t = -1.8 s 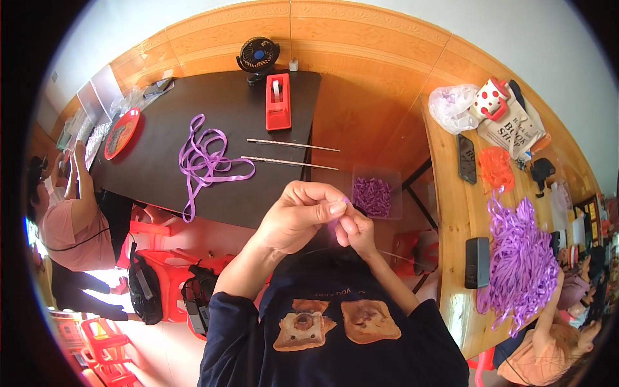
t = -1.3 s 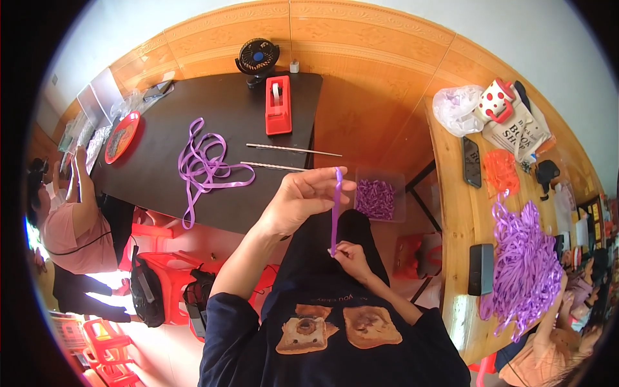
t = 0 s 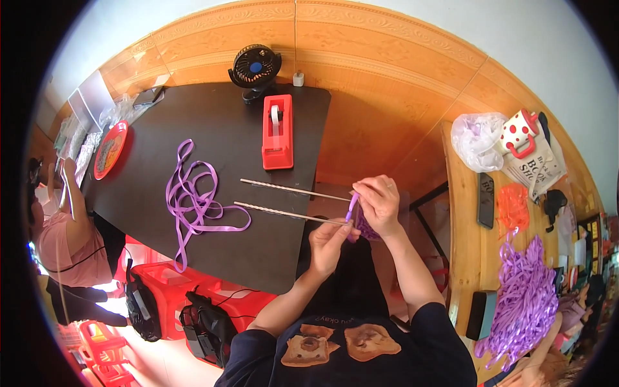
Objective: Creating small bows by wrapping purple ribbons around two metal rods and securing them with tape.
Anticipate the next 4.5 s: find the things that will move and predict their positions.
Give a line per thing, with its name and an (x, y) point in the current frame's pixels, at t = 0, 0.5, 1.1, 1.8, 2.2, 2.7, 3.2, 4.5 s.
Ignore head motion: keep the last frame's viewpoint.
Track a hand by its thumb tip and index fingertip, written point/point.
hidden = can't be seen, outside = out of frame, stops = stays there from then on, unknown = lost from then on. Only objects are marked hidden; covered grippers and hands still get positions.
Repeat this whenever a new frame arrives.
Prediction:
purple ribbon: (352, 207) (333, 204) (329, 247) (326, 252) (328, 245) (328, 252) (330, 257) (339, 211)
left hand: (347, 228)/(351, 223) (334, 219)/(336, 213) (323, 283)/(325, 281) (321, 283)/(320, 277) (322, 287)/(323, 281) (325, 297)/(325, 293) (316, 294)/(323, 290) (338, 211)/(343, 206)
right hand: (362, 193)/(358, 187) (332, 194)/(331, 190) (324, 279)/(321, 282) (311, 313)/(308, 313) (322, 300)/(318, 298) (328, 263)/(322, 258) (327, 268)/(326, 262) (333, 216)/(327, 214)

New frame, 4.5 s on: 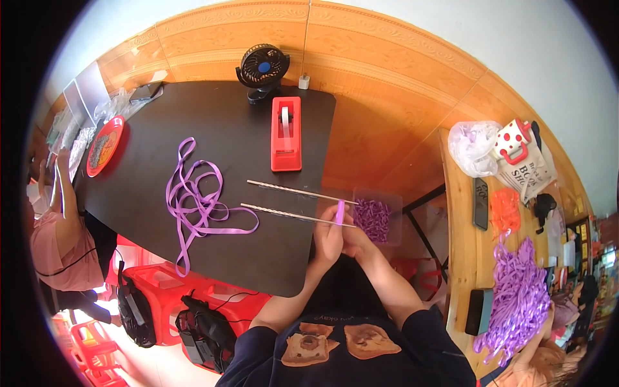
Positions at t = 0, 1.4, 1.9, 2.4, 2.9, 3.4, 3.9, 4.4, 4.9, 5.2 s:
purple ribbon: (340, 214) (335, 237) (343, 199) (338, 212) (336, 208) (336, 209) (337, 211) (337, 211) (341, 216) (340, 222)
left hand: (342, 214)/(346, 209) (327, 283)/(336, 279) (337, 248)/(340, 239) (337, 208)/(335, 196) (333, 214)/(339, 210) (338, 223)/(341, 214) (318, 215)/(336, 224) (313, 212)/(339, 217) (317, 208)/(343, 216) (318, 208)/(352, 215)
right hand: (333, 218)/(327, 217) (333, 260)/(333, 256) (344, 183)/(346, 184) (338, 197)/(332, 200) (339, 230)/(334, 221) (336, 227)/(330, 229) (335, 226)/(330, 229) (358, 209)/(354, 207) (290, 133)/(294, 142) (289, 128)/(289, 133)

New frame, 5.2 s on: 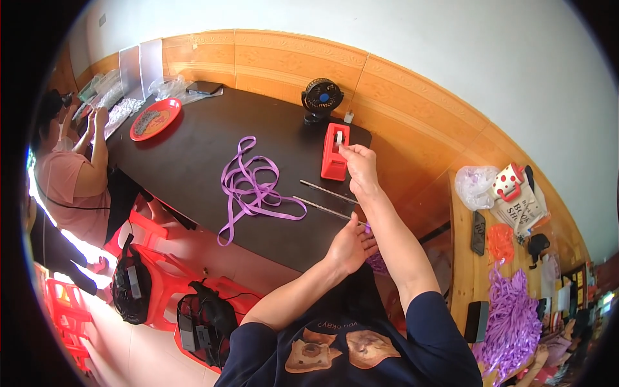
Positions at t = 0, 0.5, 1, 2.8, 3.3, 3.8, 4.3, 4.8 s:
piece of clear tape: (339, 144) (337, 168) (350, 176) hidden hidden hidden hidden hidden
right hand: (340, 148)/(339, 152) (335, 173)/(334, 177) (352, 183)/(352, 187) (364, 217)/(375, 221) (378, 216)/(371, 224) (381, 217)/(365, 215) (387, 211)/(364, 202) (388, 209)/(364, 199)

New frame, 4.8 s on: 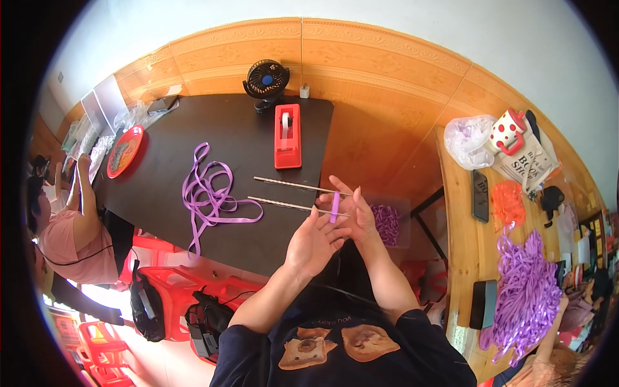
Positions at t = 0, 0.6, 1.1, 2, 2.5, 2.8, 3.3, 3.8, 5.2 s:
right hand: (359, 188)/(332, 180) (359, 188)/(335, 182) (348, 206)/(346, 191) (335, 205)/(332, 189) (360, 195)/(342, 188) (358, 199)/(344, 190) (352, 204)/(336, 199) (341, 205)/(338, 207) (341, 201)/(344, 180)

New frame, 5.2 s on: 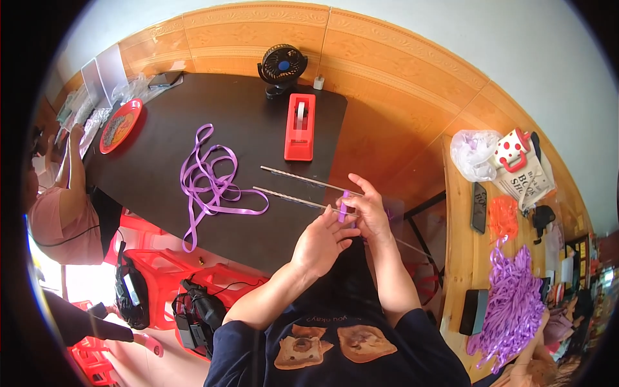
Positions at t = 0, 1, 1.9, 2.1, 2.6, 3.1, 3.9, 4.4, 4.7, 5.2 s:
purple ribbon: (343, 206) (343, 206) (344, 205) (343, 205) (345, 208) (345, 209) (344, 206) (343, 205) (343, 203) (359, 215)
left hand: (326, 208)/(349, 212) (323, 207)/(348, 212) (325, 206)/(345, 214) (326, 207)/(347, 214) (331, 206)/(349, 213) (334, 208)/(350, 213) (330, 208)/(350, 213) (325, 208)/(349, 213) (328, 205)/(348, 213) (369, 265)/(380, 263)
right hand: (347, 199)/(351, 177) (372, 183)/(341, 177) (357, 196)/(361, 184) (353, 195)/(358, 184) (353, 193)/(352, 181) (349, 193)/(352, 183) (353, 199)/(361, 197) (352, 204)/(355, 192) (344, 196)/(336, 188) (367, 196)/(361, 181)

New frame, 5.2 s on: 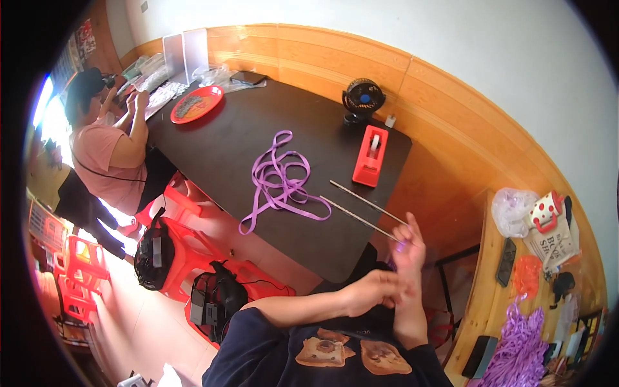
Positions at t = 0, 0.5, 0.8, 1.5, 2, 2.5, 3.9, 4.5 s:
purple ribbon: hidden (296, 200) (299, 199) (379, 267) (432, 309) (430, 293) (383, 289) (397, 289)
left hand: (403, 287)/(412, 288) (293, 219)/(293, 214) (323, 229)/(319, 209) (334, 235)/(340, 221) (281, 184)/(284, 179) (401, 320)/(415, 298) (389, 267)/(399, 286) (388, 290)/(391, 295)
right hand: (412, 230)/(409, 216) (435, 249)/(438, 244) (371, 273)/(374, 263) (427, 299)/(425, 295) (481, 310)/(472, 304) (461, 298)/(456, 295) (394, 289)/(396, 275) (399, 294)/(399, 282)

